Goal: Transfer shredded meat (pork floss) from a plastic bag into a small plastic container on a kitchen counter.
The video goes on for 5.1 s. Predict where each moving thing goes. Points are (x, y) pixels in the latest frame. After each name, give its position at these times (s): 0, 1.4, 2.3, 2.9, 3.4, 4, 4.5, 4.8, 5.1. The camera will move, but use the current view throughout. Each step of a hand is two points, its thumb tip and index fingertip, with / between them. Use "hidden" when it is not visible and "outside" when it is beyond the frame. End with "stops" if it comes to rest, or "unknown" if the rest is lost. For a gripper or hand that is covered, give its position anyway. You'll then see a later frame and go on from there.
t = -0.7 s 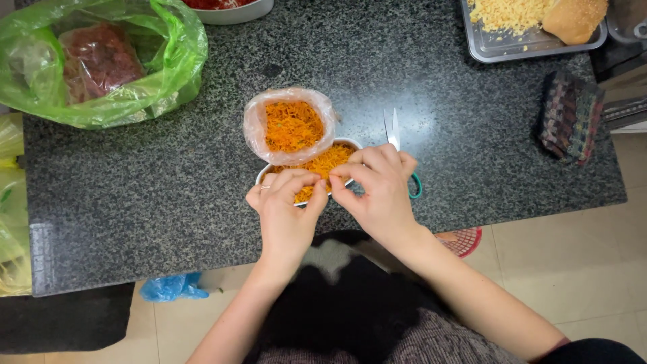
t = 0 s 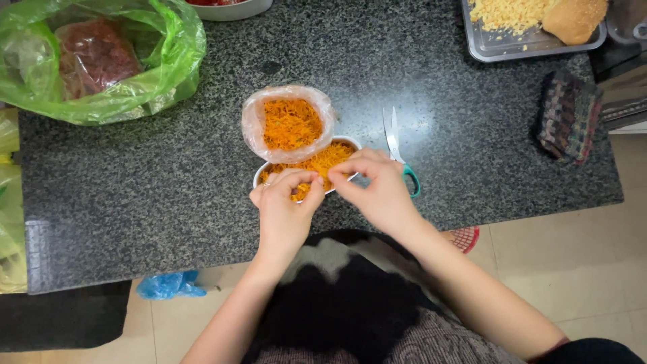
left hand: (320, 180)/(321, 180) (328, 184)/(324, 183) (324, 180)/(326, 180) (321, 181)/(324, 177) (321, 183)/(326, 176) (323, 182)/(324, 178) (326, 181)/(325, 182) (328, 183)/(326, 183) (331, 189)/(330, 188)

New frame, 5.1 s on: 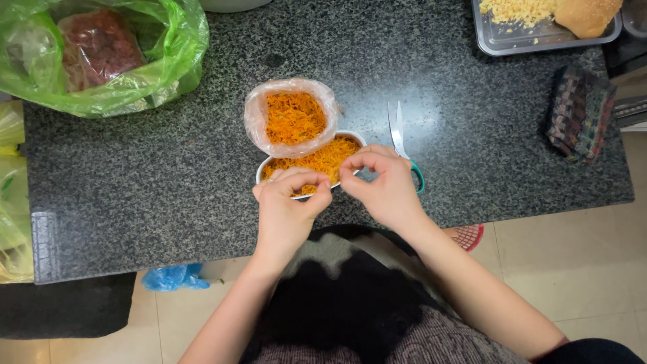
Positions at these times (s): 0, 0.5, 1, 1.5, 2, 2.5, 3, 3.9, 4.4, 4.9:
small piece of orange shredded meat: (334, 181) (329, 176) (329, 178) (328, 181) (329, 181) (319, 177) (328, 176) (331, 182) (338, 180) (338, 180)
left hand: (332, 185)/(331, 184) (323, 184)/(323, 179) (328, 181)/(328, 179) (325, 182)/(326, 184) (327, 184)/(327, 187) (315, 181)/(318, 179) (322, 178)/(322, 174) (325, 181)/(323, 183) (326, 174)/(317, 174) (313, 176)/(308, 164)
right hand: (339, 173)/(343, 172) (335, 180)/(337, 177) (335, 180)/(333, 180) (332, 180)/(331, 184) (330, 180)/(334, 184) (352, 159)/(357, 159) (335, 179)/(331, 179) (332, 176)/(334, 176) (352, 158)/(355, 150) (346, 163)/(350, 161)

